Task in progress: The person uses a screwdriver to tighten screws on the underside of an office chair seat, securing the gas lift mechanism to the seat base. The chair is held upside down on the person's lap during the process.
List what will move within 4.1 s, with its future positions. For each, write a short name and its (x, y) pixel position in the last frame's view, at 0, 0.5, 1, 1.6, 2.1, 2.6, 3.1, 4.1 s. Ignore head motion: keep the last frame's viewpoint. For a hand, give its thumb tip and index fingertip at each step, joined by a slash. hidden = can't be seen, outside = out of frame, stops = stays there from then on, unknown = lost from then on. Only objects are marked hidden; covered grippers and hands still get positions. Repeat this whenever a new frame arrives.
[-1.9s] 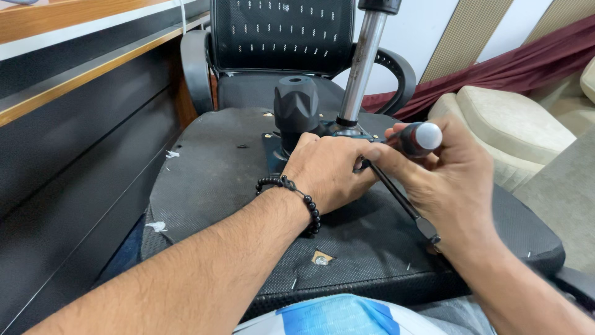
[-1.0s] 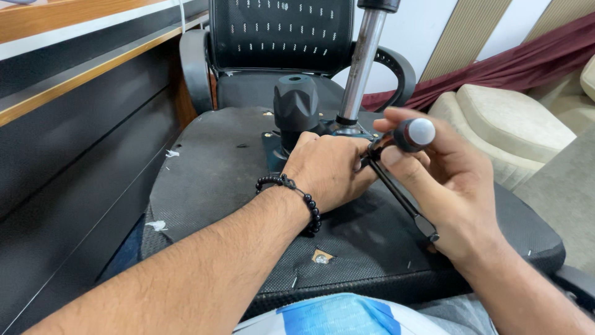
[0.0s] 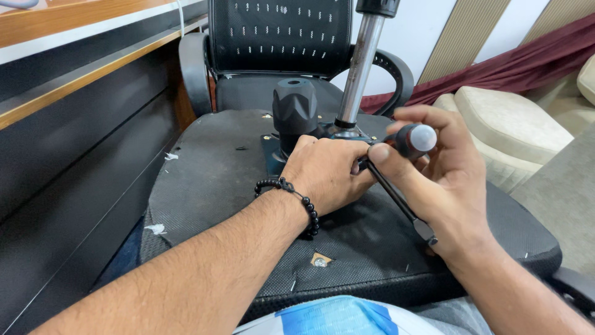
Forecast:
right hand: (379, 154)/(401, 116) (375, 151)/(407, 133) (376, 152)/(404, 142) (376, 153)/(406, 139) (376, 152)/(401, 129) (387, 165)/(388, 122) (379, 156)/(401, 141) (376, 164)/(382, 128)

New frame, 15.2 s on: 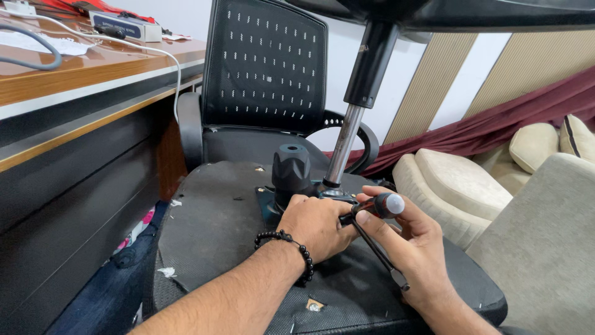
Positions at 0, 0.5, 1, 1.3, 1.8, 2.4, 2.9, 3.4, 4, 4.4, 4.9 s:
right hand: (365, 218)/(366, 192) (366, 219)/(367, 192) (366, 218)/(367, 192) (367, 218)/(368, 191) (365, 218)/(368, 190) (366, 219)/(366, 192) (364, 218)/(369, 194) (359, 213)/(371, 208) (379, 222)/(379, 191) (357, 216)/(360, 193) (361, 221)/(370, 183)

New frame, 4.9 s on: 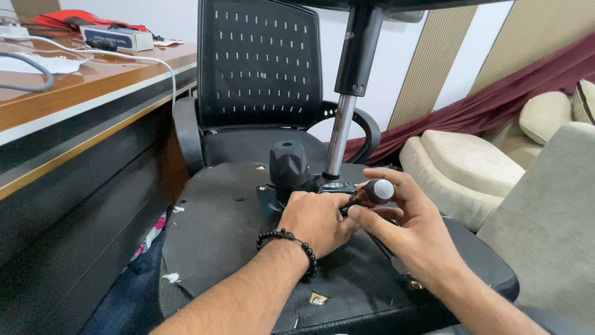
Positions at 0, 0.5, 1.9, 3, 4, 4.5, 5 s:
left hand: (362, 219)/(351, 215) (356, 218)/(355, 211) (348, 215)/(347, 209) (347, 205)/(348, 204) (347, 207)/(347, 208) stops
right hand: (358, 213)/(365, 173) (355, 202)/(368, 173) (352, 205)/(368, 178) (359, 201)/(381, 186) (362, 205)/(374, 182) (362, 206)/(369, 176) (365, 207)/(378, 185)

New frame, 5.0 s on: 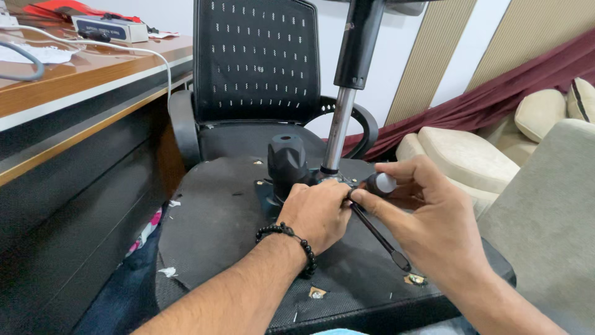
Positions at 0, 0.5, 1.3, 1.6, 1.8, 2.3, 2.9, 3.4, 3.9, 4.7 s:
black and red screwdriver with white cap: (370, 186) (363, 186) (360, 187) (370, 187) (359, 187) (359, 188) (362, 188) (366, 189) (370, 187) (358, 187)
right hand: (366, 201)/(379, 179) (362, 203)/(386, 186) (354, 205)/(360, 170) (355, 193)/(377, 175) (356, 206)/(362, 162) (340, 192)/(355, 166) (354, 197)/(362, 165) (355, 202)/(367, 175) (355, 197)/(375, 186) (346, 196)/(356, 169)

